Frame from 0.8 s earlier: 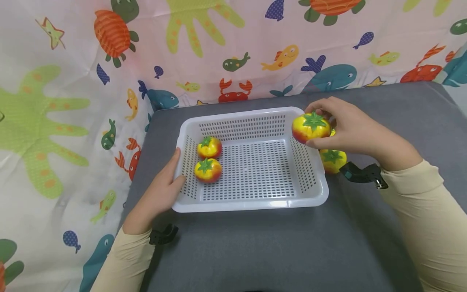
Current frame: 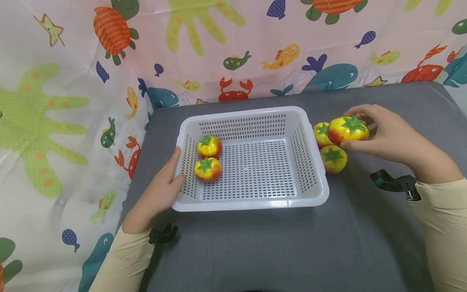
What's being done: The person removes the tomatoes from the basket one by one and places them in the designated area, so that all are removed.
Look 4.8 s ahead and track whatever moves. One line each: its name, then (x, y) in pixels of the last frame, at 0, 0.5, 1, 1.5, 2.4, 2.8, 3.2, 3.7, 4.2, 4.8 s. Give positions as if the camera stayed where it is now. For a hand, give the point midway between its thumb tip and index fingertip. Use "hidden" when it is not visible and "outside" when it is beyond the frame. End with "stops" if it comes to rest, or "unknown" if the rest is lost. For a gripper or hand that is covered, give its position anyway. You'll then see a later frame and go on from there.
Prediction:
yellow-red toy tomato: (348, 131) (363, 140) (367, 149) (364, 156) stops
right hand: (342, 132) (357, 140) (362, 149) (359, 157) (364, 153) (371, 151) (372, 142) (353, 133) (331, 125) (299, 125)

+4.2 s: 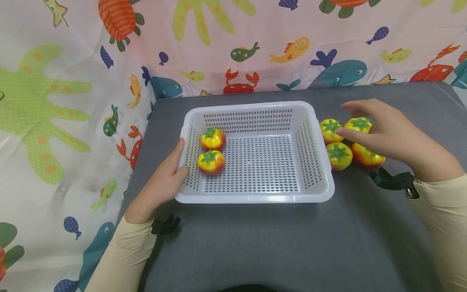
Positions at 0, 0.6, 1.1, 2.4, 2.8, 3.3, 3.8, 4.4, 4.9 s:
right hand: (339, 122) (307, 121) (281, 120) (228, 129) (213, 128) (210, 133) (210, 143) (209, 155) (209, 160)

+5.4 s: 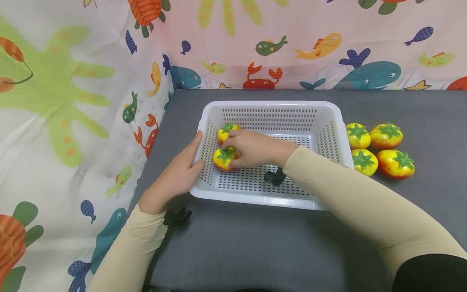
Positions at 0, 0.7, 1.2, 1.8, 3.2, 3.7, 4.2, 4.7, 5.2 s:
yellow-red toy tomato: (226, 159) (226, 159) (228, 155) (241, 153) (268, 155) (289, 152) (315, 152) (356, 151) (378, 163)
right hand: (227, 160) (226, 160) (229, 156) (243, 153) (269, 157) (291, 155) (317, 154) (359, 155) (381, 164)

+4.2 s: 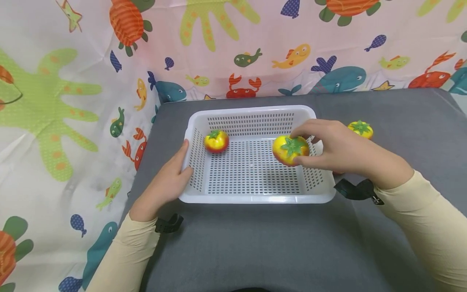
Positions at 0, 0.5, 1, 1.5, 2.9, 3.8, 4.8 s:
yellow-red toy tomato: (290, 150) (327, 145) (348, 155) (355, 169) (349, 184) (344, 184) (344, 184)
right hand: (294, 152) (330, 150) (350, 157) (356, 173) (349, 187) (350, 167) (309, 143)

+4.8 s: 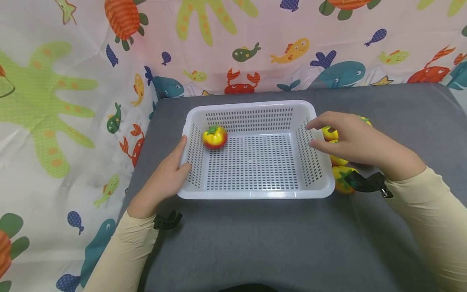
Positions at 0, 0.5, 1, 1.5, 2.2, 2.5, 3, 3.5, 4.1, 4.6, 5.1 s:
right hand: (308, 139) (287, 134) (268, 135) (250, 138) (231, 130) (221, 127) (207, 123) (209, 127) (210, 139) stops

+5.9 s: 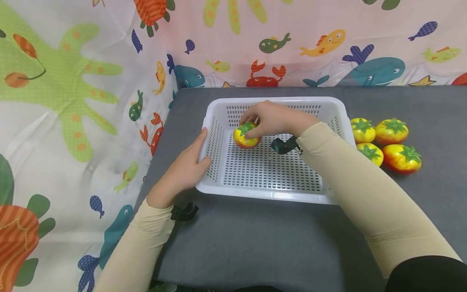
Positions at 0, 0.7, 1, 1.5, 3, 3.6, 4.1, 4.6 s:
yellow-red toy tomato: (247, 135) (254, 142) (256, 145) (267, 154) (297, 155) (341, 151) (376, 153) (410, 164)
right hand: (245, 133) (253, 140) (256, 143) (265, 150) (297, 154) (342, 148) (379, 148) (410, 158)

